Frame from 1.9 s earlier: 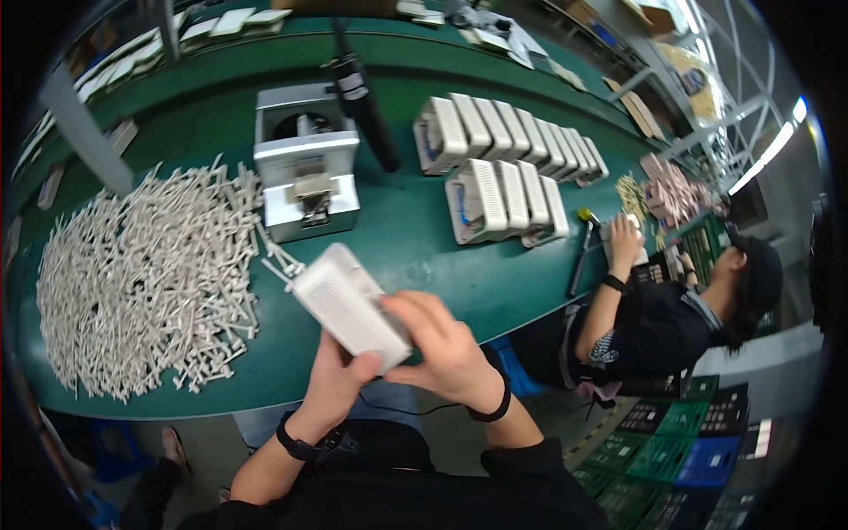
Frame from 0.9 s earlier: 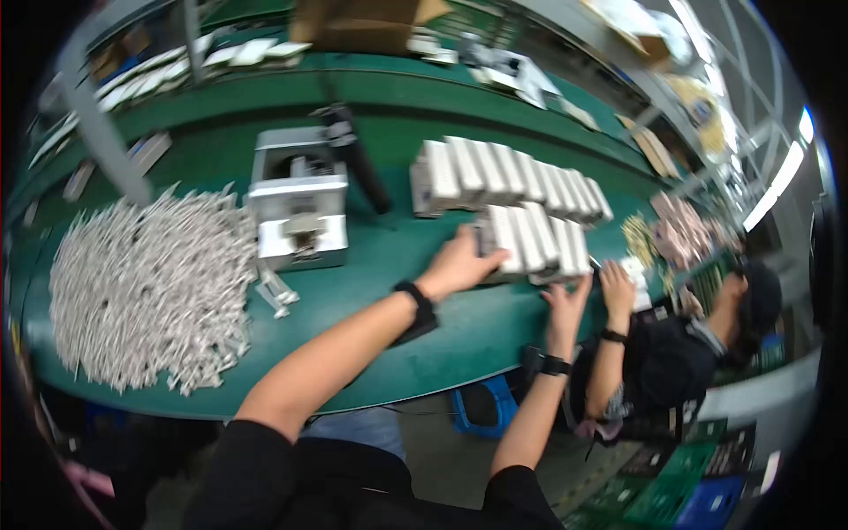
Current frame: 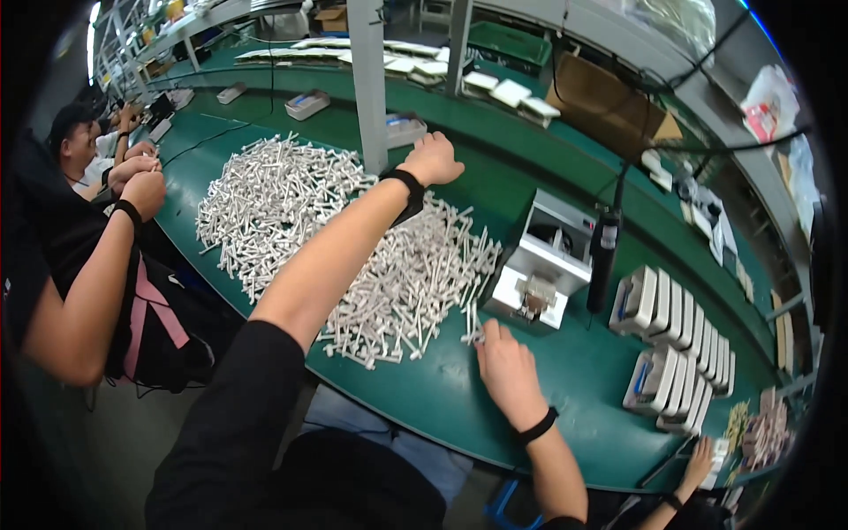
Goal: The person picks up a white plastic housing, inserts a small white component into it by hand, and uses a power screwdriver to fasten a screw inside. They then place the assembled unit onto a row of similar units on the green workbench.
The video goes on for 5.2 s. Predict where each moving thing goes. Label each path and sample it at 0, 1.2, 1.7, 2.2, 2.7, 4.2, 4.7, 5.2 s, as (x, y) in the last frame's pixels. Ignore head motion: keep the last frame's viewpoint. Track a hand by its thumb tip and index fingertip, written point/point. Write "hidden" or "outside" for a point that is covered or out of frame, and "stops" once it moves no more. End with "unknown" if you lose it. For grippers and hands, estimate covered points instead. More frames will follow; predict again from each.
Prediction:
white plastic housing: (405, 130) (441, 314) (462, 343) (459, 336) (486, 414) (468, 405) stops
black power screwdriver: (603, 258) (603, 258) (603, 258) (603, 258) (627, 271) (485, 370) (476, 362) (489, 369)
small white plastic arm: (477, 325) (470, 340) (475, 376) (476, 360) hidden hidden hidden hidden
left hand: (456, 169)/(433, 144) (393, 272)/(464, 272) (444, 307)/(487, 318) (460, 324)/(495, 325) (465, 446)/(493, 381) (442, 436)/(456, 361) (436, 437)/(454, 364) (444, 436)/(458, 364)
right hand: (480, 349)/(491, 336) (491, 359)/(493, 346) (491, 384)/(492, 377) (528, 366)/(529, 348) (611, 272)/(616, 269) (469, 374)/(506, 365) (469, 374)/(504, 368) (485, 391)/(521, 368)

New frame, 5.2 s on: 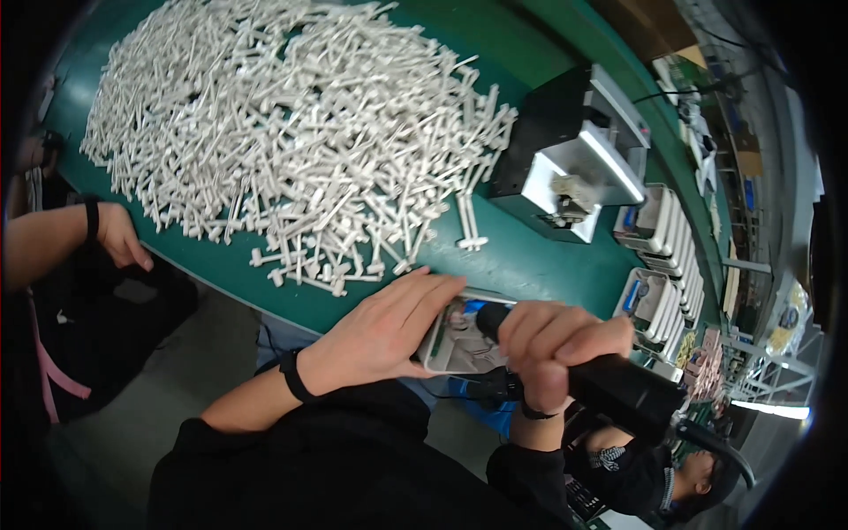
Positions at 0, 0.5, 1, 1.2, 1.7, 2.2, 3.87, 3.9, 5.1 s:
white plastic housing: (470, 334) (492, 282) (483, 253) (523, 270) (624, 294) (632, 294) stops
white plastic housing: hidden hidden hidden hidden outside outside (547, 321) (547, 326) (477, 343)
black power screwdriver: (583, 368) (713, 184) (658, 184) (658, 184) (658, 184) (658, 184) (658, 184) (658, 184) (721, 269)
small white plastic arm: hidden (494, 331) (528, 283) hidden hidden hidden hidden hidden hidden
small white plastic arm: (472, 223) (472, 223) (472, 223) (472, 223) (472, 223) (473, 228) (503, 322) (499, 318) hidden
left hand: (446, 372)/(463, 283) (458, 313)/(492, 274) (506, 324)/(504, 252) (534, 336)/(520, 259) (435, 3)/outside outside (501, 267)/(511, 204) (504, 273)/(508, 200) (427, 381)/(441, 291)
right hand: (568, 392)/(597, 344) (728, 173)/(716, 157) (605, 275)/(647, 242) (534, 339)/(572, 313) (626, 330)/(635, 329) (473, 259)/(486, 236) (494, 315)/(505, 320) (492, 313)/(501, 318) (715, 212)/(721, 203)

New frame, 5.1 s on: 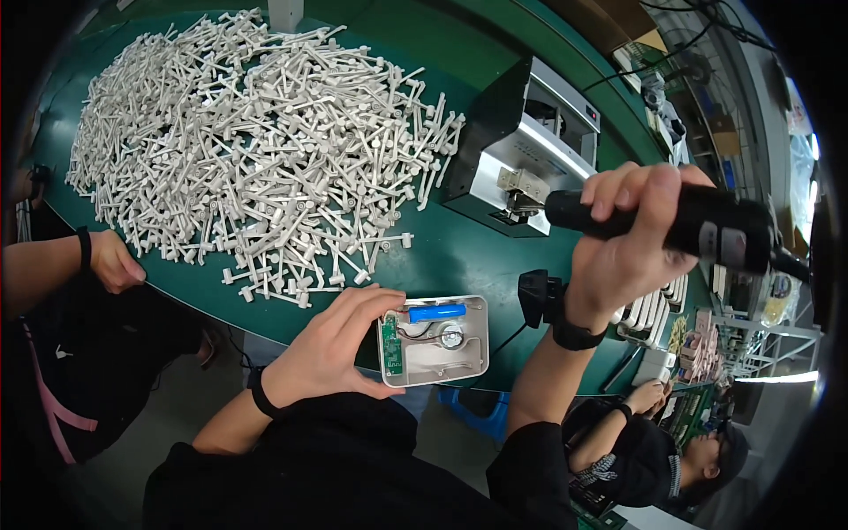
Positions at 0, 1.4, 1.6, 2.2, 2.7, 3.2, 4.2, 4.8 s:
white plastic housing: (663, 327) (663, 327) (663, 327) (663, 327) (667, 332) (648, 311) hidden hidden
white plastic housing: (607, 282) (607, 282) (607, 282) (607, 282) (607, 282) (606, 275) (633, 297) (633, 297)
white plastic housing: (433, 341) (411, 350) (422, 356) (487, 307) (599, 295) (610, 282) (606, 289) (606, 289)
black power screwdriver: (660, 223) (507, 373) (518, 399) (602, 139) (606, 159) stops
small white plastic arm: (392, 238) (392, 238) (392, 238) (392, 238) (392, 238) (392, 238) (400, 255) (430, 232)
left hand: (399, 387)/(400, 295) (406, 389)/(414, 291) (405, 385)/(410, 283) (456, 326)/(458, 252) (573, 298)/(589, 250) (603, 295)/(610, 249) (394, 333)/(398, 318) (394, 280)/(383, 214)
right hand: (663, 175)/(670, 166) (491, 364)/(523, 320) (531, 423)/(546, 333) (596, 129)/(610, 115) (662, 300)/(672, 297) (648, 306)/(655, 304) (415, 263)/(418, 246) (423, 254)/(437, 243)

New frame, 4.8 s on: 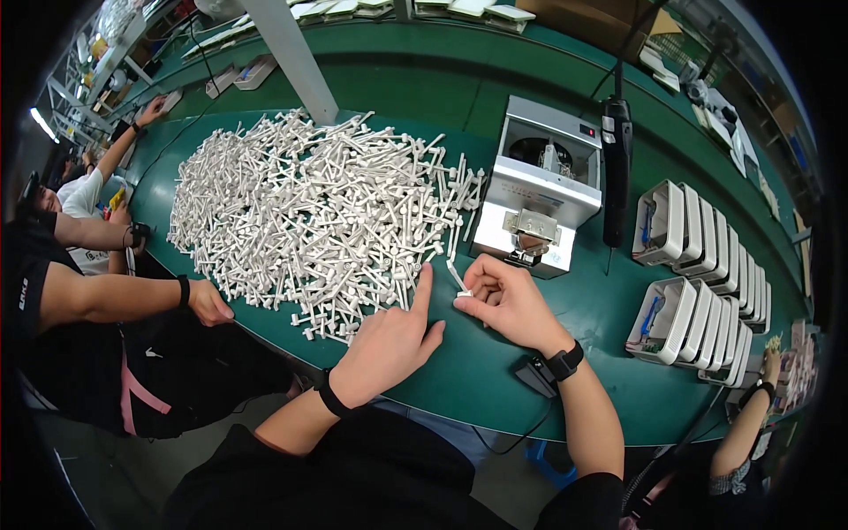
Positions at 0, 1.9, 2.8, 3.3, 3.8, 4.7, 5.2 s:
small white plastic arm: (458, 281) (473, 272) (470, 273) (469, 273) (467, 273) (496, 279) (524, 291)
left hand: (437, 328)/(424, 270) (422, 376)/(444, 334) (445, 365)/(436, 358) (439, 355)/(436, 355) (358, 350)/(376, 375) (475, 373)/(475, 321) (488, 353)/(466, 292)

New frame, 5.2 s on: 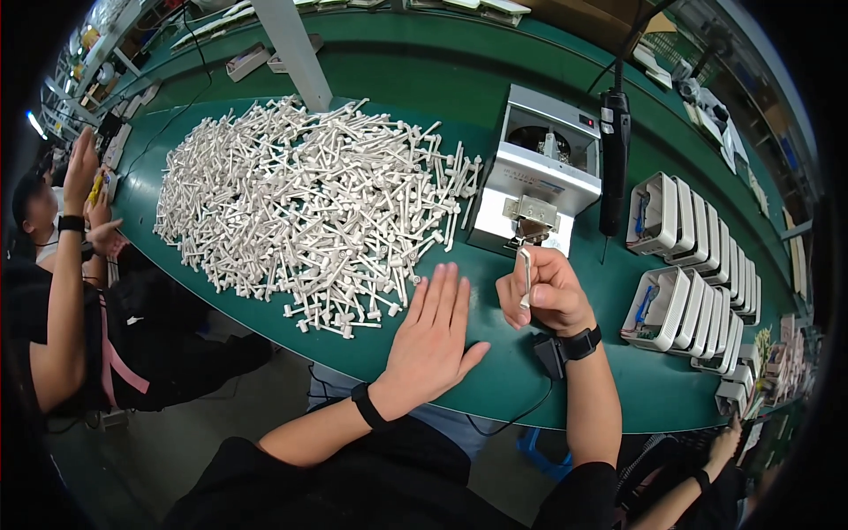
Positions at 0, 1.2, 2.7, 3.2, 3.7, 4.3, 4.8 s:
white plastic housing: (294, 54) (294, 54) (294, 54) (356, 40) hidden (154, 470) (294, 407)
small white plastic arm: (526, 278) (526, 301) (484, 283) (471, 292) (480, 282) (454, 290) hidden
left hand: (485, 343)/(463, 281) (461, 403)/(473, 384) (399, 79)/(381, 76) (352, 64)/(349, 56) outside (386, 218)/(457, 208) (448, 319)/(447, 220)
right hand: (532, 294)/(528, 292) (535, 321)/(529, 310) (494, 301)/(486, 299) (485, 312)/(473, 309) (481, 303)/(471, 296) (471, 312)/(475, 303) (562, 272)/(579, 240)

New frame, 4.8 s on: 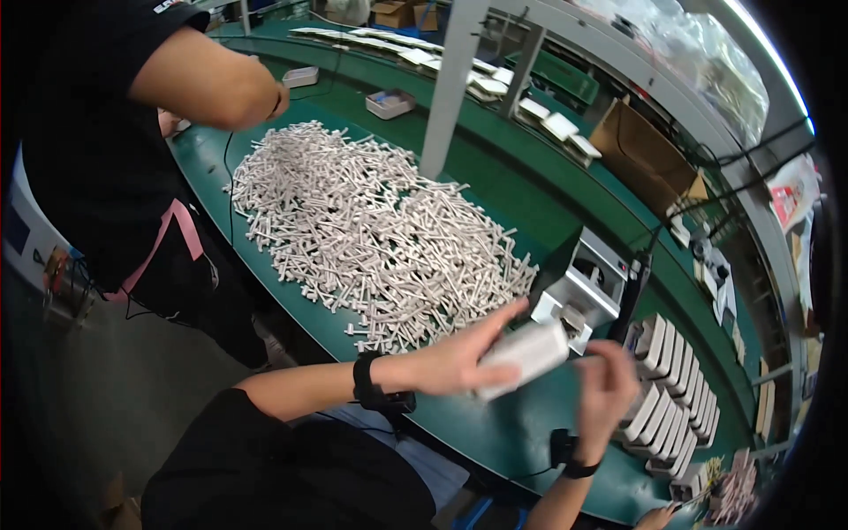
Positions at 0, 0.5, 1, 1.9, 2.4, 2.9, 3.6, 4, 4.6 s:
white plastic housing: (522, 358) (483, 404) (483, 392) (473, 394) (433, 410) (438, 414) (486, 390) (510, 391) (616, 403)
black power screwdriver: (629, 294) (638, 327) (639, 318) (537, 392) (500, 399) (654, 316) (638, 281) (628, 290) (613, 303)
left hand: (511, 363)/(521, 300) (455, 444)/(487, 378) (464, 441)/(477, 359) (466, 442)/(484, 366) (476, 446)/(486, 375) (480, 442)/(490, 373) (512, 386)/(533, 385) (526, 421)/(517, 380) (499, 457)/(526, 429)
right hand: (580, 356)/(596, 338) (631, 317)/(641, 304) (646, 295)/(647, 284) (513, 388)/(536, 380) (536, 418)/(552, 379) (663, 297)/(687, 289) (629, 300)/(653, 278) (511, 433)/(540, 405) (576, 435)/(588, 440)

